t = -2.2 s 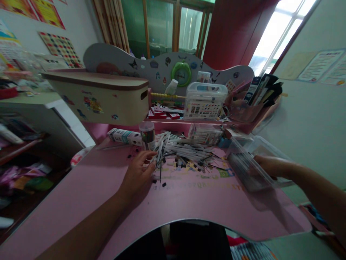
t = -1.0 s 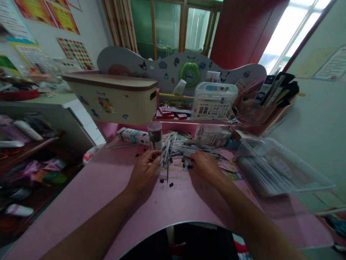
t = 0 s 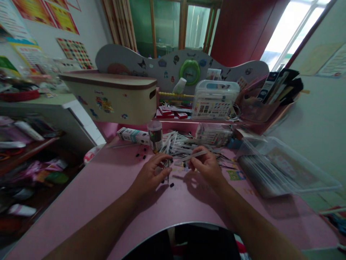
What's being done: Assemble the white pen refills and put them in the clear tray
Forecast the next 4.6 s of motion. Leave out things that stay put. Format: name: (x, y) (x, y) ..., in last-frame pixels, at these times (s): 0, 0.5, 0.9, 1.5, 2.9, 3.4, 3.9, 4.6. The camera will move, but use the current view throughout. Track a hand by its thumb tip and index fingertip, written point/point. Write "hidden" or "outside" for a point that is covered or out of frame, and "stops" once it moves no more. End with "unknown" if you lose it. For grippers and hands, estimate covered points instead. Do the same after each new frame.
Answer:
white pen barrel: (194, 155) (176, 154) (159, 144) (165, 149) (166, 148) (181, 167) (167, 150) (179, 158)
thin pen refill: hidden hidden hidden (179, 180) (197, 164) hidden hidden hidden
left hand: (171, 171)/(173, 159) (166, 159)/(168, 159) (160, 154)/(161, 155) (164, 159)/(167, 160) (160, 160)/(166, 158) (168, 169)/(174, 165) (164, 159)/(168, 156) (166, 162)/(173, 161)
right hand: (190, 159)/(192, 157) (188, 165)/(184, 163) (171, 179)/(168, 180) (188, 183)/(185, 184) (202, 163)/(199, 162) (197, 154)/(194, 153) (178, 183)/(176, 183) (190, 162)/(194, 158)

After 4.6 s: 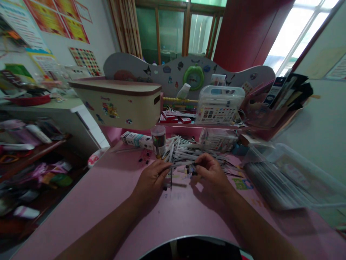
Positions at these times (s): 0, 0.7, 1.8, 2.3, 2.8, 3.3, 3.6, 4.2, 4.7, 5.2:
white pen barrel: (183, 164) (181, 166) (180, 169) (180, 168) (180, 168) (181, 168) (181, 168) (156, 149) (160, 151) (160, 152)
left hand: (169, 169)/(176, 168) (169, 170)/(177, 169) (170, 172)/(176, 172) (169, 171)/(176, 171) (169, 171)/(176, 170) (170, 171)/(176, 169) (169, 171)/(176, 169) (161, 161)/(161, 158) (163, 162)/(162, 158) (165, 160)/(165, 162)
right hand: (194, 169)/(198, 164) (195, 168)/(197, 165) (194, 169)/(194, 168) (193, 168)/(193, 168) (192, 167)/(195, 172) (193, 168)/(195, 173) (192, 166)/(198, 174) (183, 177)/(180, 180) (178, 174)/(176, 174) (183, 175)/(178, 171)

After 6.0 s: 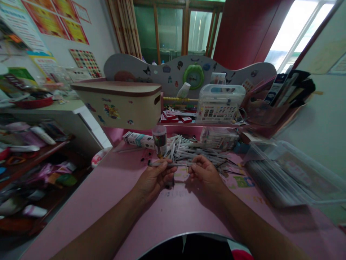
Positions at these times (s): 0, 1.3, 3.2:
white pen barrel: (168, 165) (170, 168) (272, 147)
right hand: (190, 164)/(194, 163) (185, 171)/(186, 172) (276, 159)/(278, 163)

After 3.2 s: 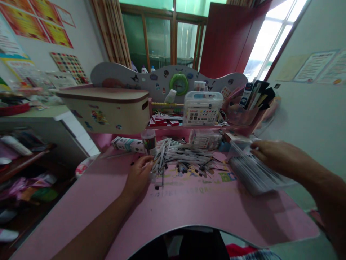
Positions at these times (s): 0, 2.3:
right hand: (250, 154)/(251, 157) (190, 163)/(189, 164)

